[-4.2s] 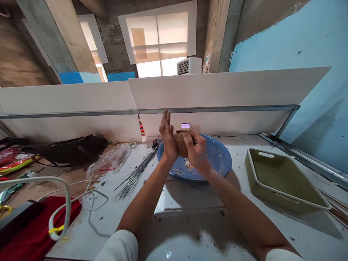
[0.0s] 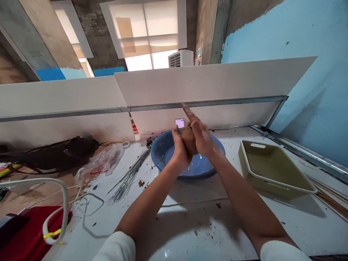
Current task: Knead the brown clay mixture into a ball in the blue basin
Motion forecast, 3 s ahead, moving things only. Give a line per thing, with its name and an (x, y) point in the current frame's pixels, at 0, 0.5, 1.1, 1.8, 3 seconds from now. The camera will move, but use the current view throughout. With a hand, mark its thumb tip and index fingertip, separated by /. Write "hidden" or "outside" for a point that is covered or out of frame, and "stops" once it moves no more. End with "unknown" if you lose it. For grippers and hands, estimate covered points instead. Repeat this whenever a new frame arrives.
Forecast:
brown clay ball: (188, 140) (182, 137) (179, 137) (188, 135) (188, 139)
left hand: (175, 123)/(193, 121) (170, 121)/(188, 120) (162, 122)/(176, 126) (164, 121)/(173, 106) (155, 113)/(171, 108)
right hand: (192, 123)/(177, 104) (170, 140)/(167, 136) (181, 122)/(176, 110) (203, 108)/(180, 111) (177, 136)/(182, 132)

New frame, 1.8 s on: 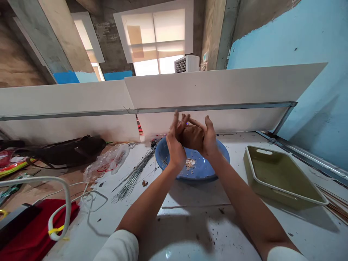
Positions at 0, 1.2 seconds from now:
left hand: (171, 123)/(179, 109) (161, 115)/(176, 111)
right hand: (208, 112)/(185, 114) (182, 138)/(186, 134)

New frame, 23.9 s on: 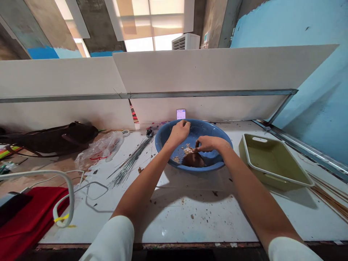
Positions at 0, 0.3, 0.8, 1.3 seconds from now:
right hand: (194, 153)/(199, 153) (187, 136)/(194, 145) (206, 106)/(192, 115) (204, 112)/(193, 117)

